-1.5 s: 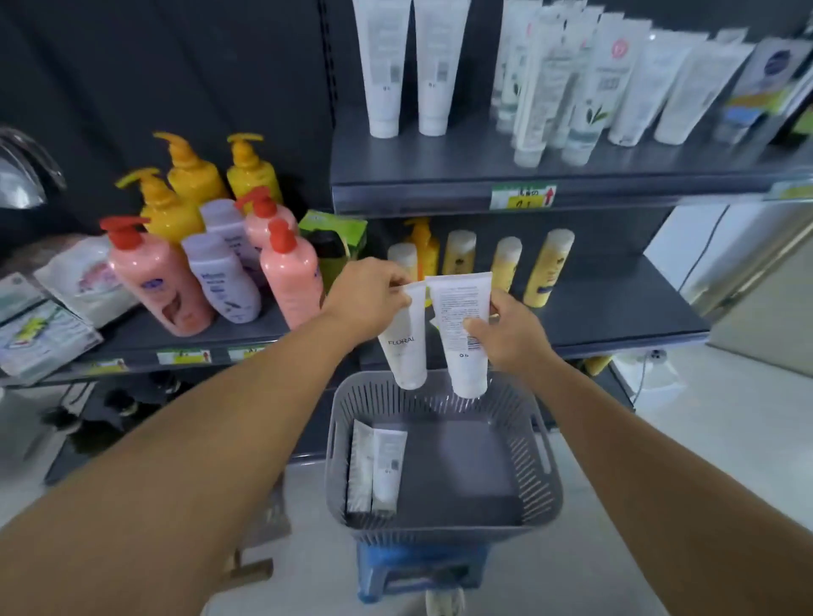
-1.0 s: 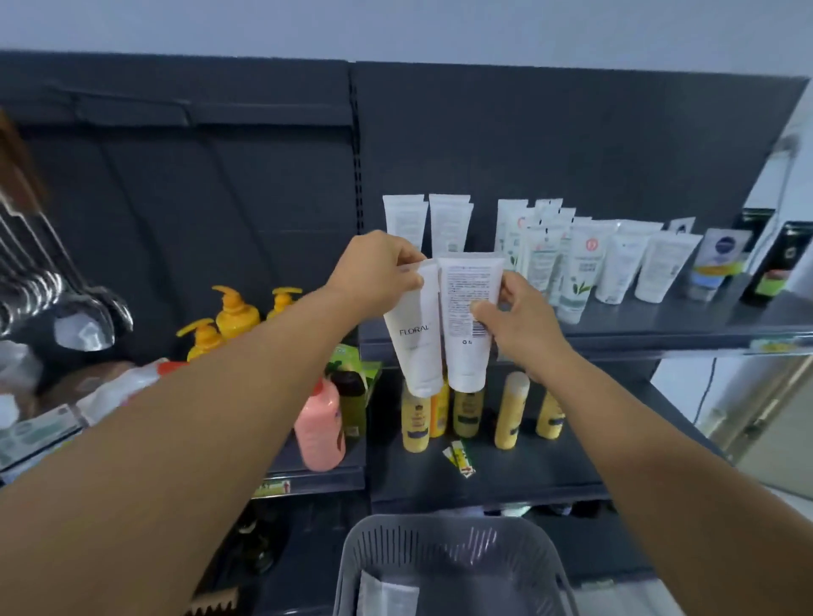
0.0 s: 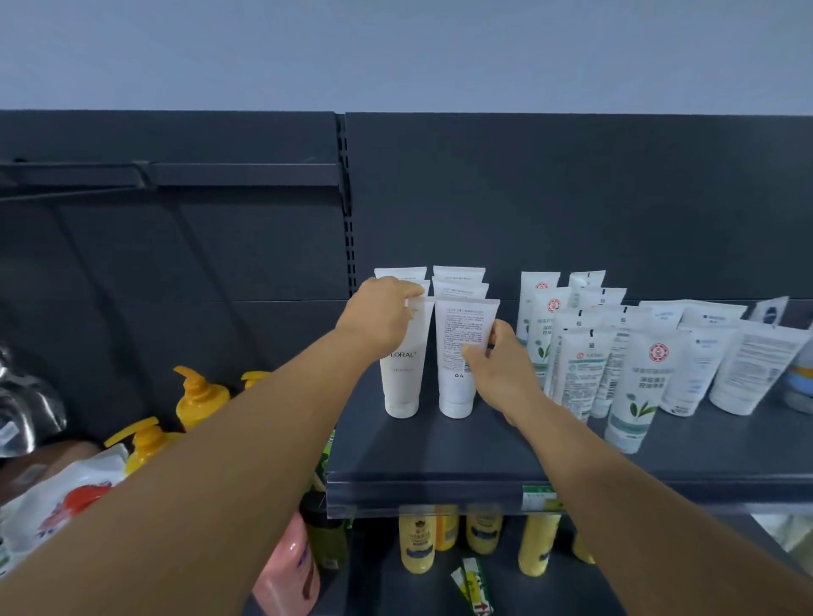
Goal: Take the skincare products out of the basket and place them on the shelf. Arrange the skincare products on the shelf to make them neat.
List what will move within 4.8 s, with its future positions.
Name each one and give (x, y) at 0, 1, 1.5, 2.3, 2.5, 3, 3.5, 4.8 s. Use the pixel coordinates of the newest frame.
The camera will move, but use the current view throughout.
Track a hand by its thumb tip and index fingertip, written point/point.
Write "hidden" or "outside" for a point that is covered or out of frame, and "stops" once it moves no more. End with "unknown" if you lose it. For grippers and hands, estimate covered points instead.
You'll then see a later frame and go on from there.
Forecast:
white Floral tube: (404, 359) (411, 306) stops
white Floral tube: (461, 357) (458, 314) stops
white Floral tube: outside outside outside outside outside outside outside (404, 391)
white Floral tube: outside outside outside outside outside outside outside (471, 392)
left hand: (403, 309)/(414, 309) outside outside outside outside outside outside (421, 413)/(385, 371)
right hand: (467, 345)/(474, 330) outside outside outside outside outside outside (472, 378)/(476, 350)

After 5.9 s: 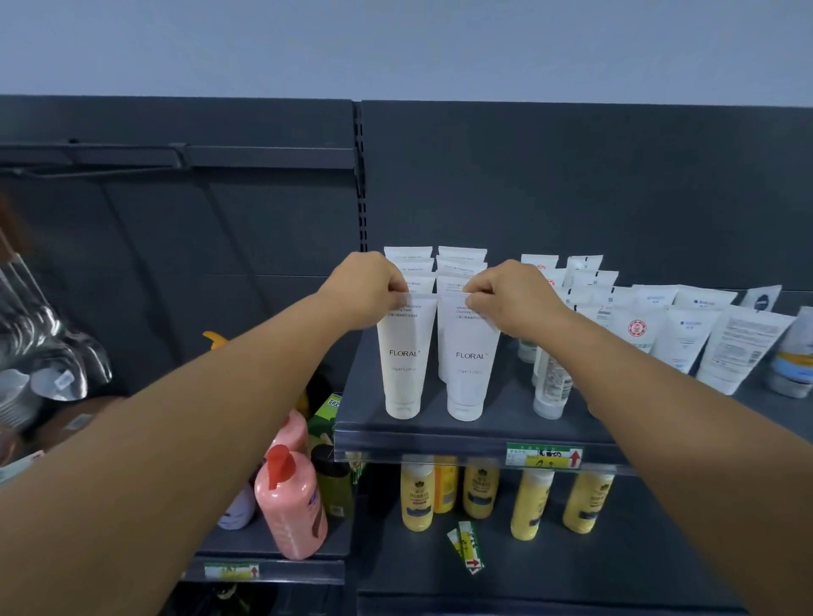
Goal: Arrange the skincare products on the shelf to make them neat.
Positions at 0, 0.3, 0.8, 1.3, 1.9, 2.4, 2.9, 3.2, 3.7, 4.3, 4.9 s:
white Floral tube: (418, 282) (418, 282) (420, 307) (420, 308) (414, 298) (404, 285) stops
white Floral tube: (452, 285) (452, 285) (468, 305) (472, 307) (473, 300) (467, 288) stops
white Floral tube: (414, 264) (414, 264) (414, 264) (414, 264) (414, 264) (407, 264) (397, 267) (394, 268) (389, 273) (399, 271) (406, 271)
left hand: (406, 294)/(402, 298) (411, 286)/(407, 284) (408, 268)/(415, 269) (414, 270)/(416, 270) (415, 274)/(416, 271) (409, 254)/(413, 250) (399, 251)/(404, 256) (400, 244)/(415, 254) (395, 260)/(397, 258) (404, 256)/(406, 254) (415, 238)/(414, 241)
right hand: (480, 299)/(494, 311) (476, 289)/(473, 298) (476, 263)/(448, 277) (453, 275)/(449, 271) (459, 274)/(457, 273) (468, 258)/(460, 253) (464, 258)/(462, 258) (459, 252)/(452, 262) (465, 260)/(457, 262) (465, 255)/(464, 257) (458, 244)/(458, 247)

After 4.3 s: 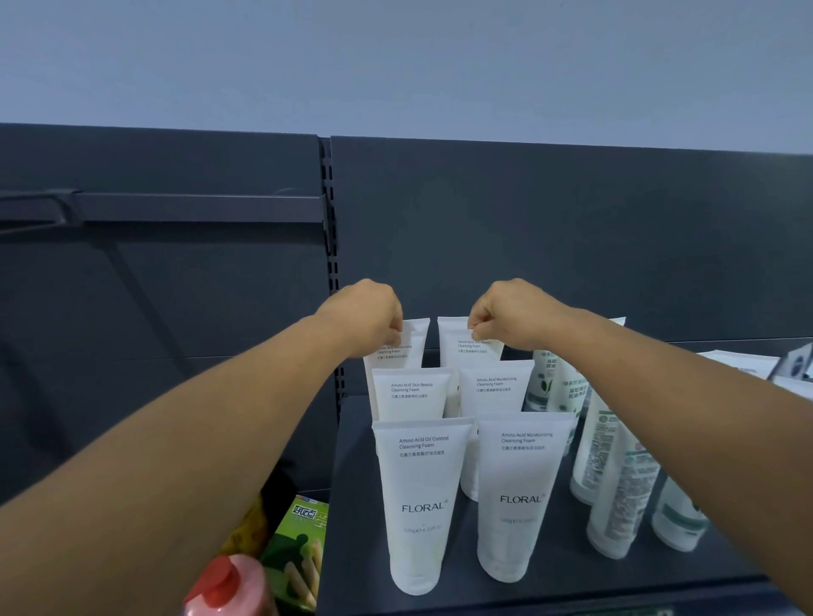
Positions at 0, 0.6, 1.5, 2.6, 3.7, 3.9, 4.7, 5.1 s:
white Floral tube: (417, 331) (408, 327) (397, 327) (404, 325) hidden hidden (404, 322) (404, 322)
white Floral tube: (451, 329) (461, 326) (459, 326) (458, 324) (472, 320) stops
white tube with seaweed print: (622, 489) (622, 489) (622, 489) (622, 489) (622, 489) (622, 489) (642, 492) (612, 473)
white tube with tea leaf print: (682, 514) (682, 514) (682, 514) (682, 514) (682, 514) (682, 514) (722, 487) (659, 464)
left hand: (396, 336)/(397, 330) (410, 312)/(407, 314) (400, 318)/(400, 308) (399, 310)/(402, 310) (496, 334)/(462, 272) (572, 404)/(523, 311) (715, 511)/(708, 466) (652, 432)/(651, 410)
right hand: (475, 331)/(472, 332) (466, 317)/(465, 321) (467, 318)/(465, 321) (467, 310)/(461, 316) (525, 309)/(525, 266) (622, 351)/(605, 299) outside/(788, 427) (736, 425)/(688, 399)

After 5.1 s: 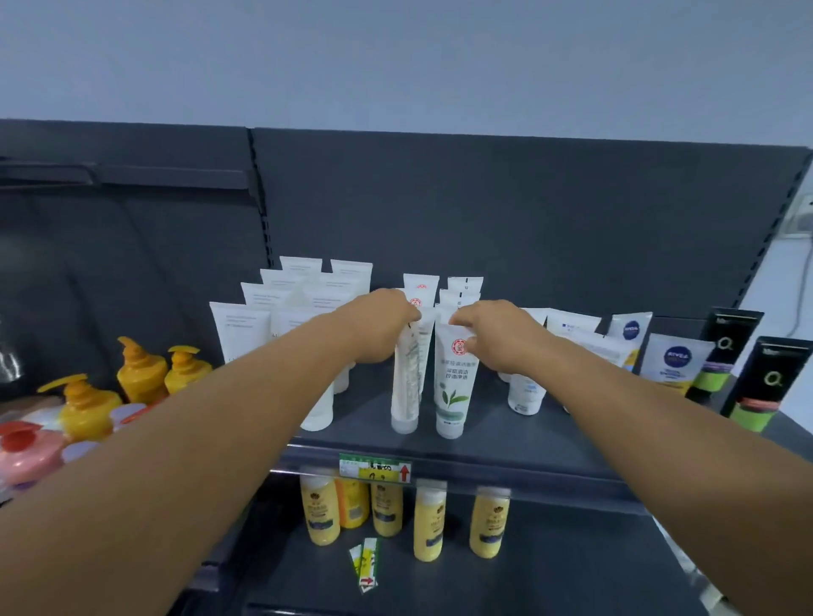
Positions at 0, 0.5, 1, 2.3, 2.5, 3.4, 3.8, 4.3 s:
left hand: (387, 330)/(412, 324) (401, 328)/(400, 329) (408, 327)/(407, 329) (410, 307)/(418, 304) (416, 303)/(417, 299) (417, 279)/(417, 273) (413, 290)/(417, 284) (415, 288)/(417, 285)
right hand: (467, 339)/(452, 323) (465, 334)/(466, 348) (465, 336)/(473, 345) (449, 306)/(448, 309) (452, 306)/(450, 307) (470, 279)/(463, 281) (466, 280)/(448, 293) (450, 294)/(448, 297)

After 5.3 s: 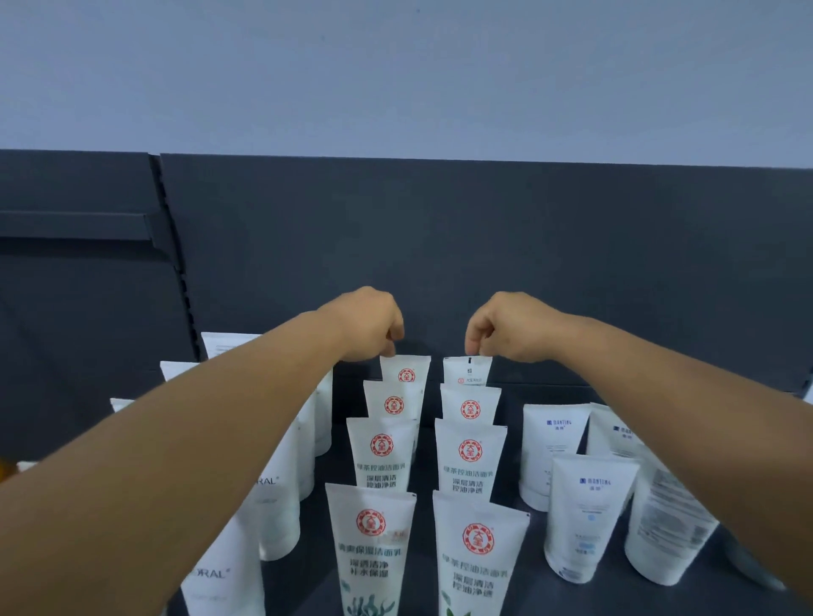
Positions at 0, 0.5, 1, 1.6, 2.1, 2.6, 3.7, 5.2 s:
short white tube with blue logo: (549, 445) (549, 445) (549, 445) (549, 445) (549, 445) (549, 445) (564, 430) (553, 430)
left hand: (393, 347)/(400, 333) (396, 350)/(396, 347) (395, 351)/(397, 349) (392, 350)/(393, 347) (408, 348)/(400, 333) (535, 446)/(514, 385) (541, 413)/(546, 410) (530, 403)/(537, 405)
right hand: (484, 344)/(467, 357) (471, 347)/(453, 361) (452, 358)/(450, 360) (449, 352)/(451, 358) (461, 346)/(489, 352) (619, 431)/(664, 449) (650, 419)/(623, 405) (642, 409)/(624, 412)

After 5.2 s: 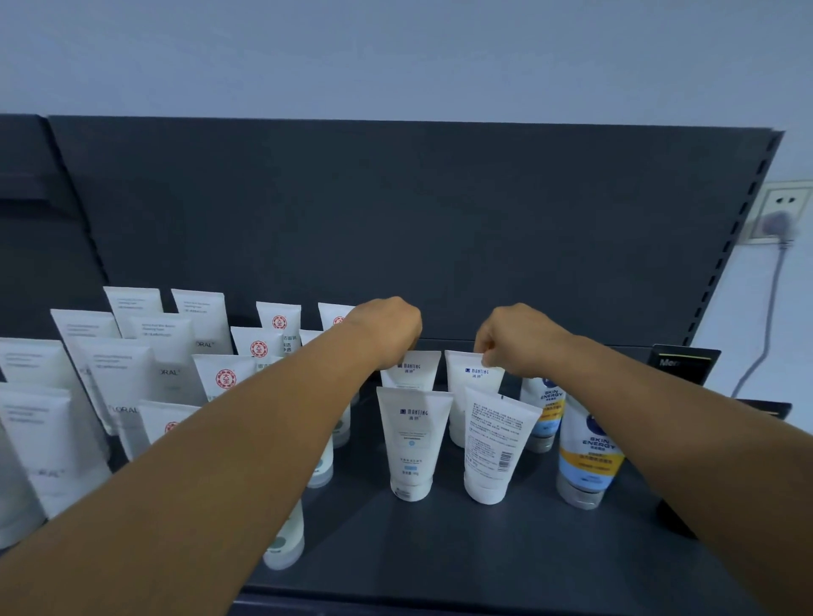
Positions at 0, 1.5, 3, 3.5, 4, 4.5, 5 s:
short white tube with blue logo: (413, 443) (393, 458) (404, 498) stops
short white tube with blue logo: (495, 447) (478, 462) (483, 468) (483, 468) (483, 468) (483, 468) hidden
Nivea Men tube: (544, 413) (544, 413) (552, 399) (565, 396) (568, 394) (592, 393) hidden
black and green tube: (756, 502) (756, 502) (756, 502) (756, 502) (756, 502) (756, 502) (800, 486)
left hand: (390, 349)/(398, 351) (391, 413)/(392, 402) (530, 361)/(540, 365) (548, 360)/(551, 365) (552, 363)/(554, 363) (672, 375)/(669, 346) (725, 413)/(715, 392)
right hand: (491, 354)/(479, 358) (483, 421)/(484, 414) (633, 398)/(625, 396) (626, 406)/(626, 408) (617, 415)/(622, 412) (758, 356)/(735, 333) (731, 368)/(711, 342)

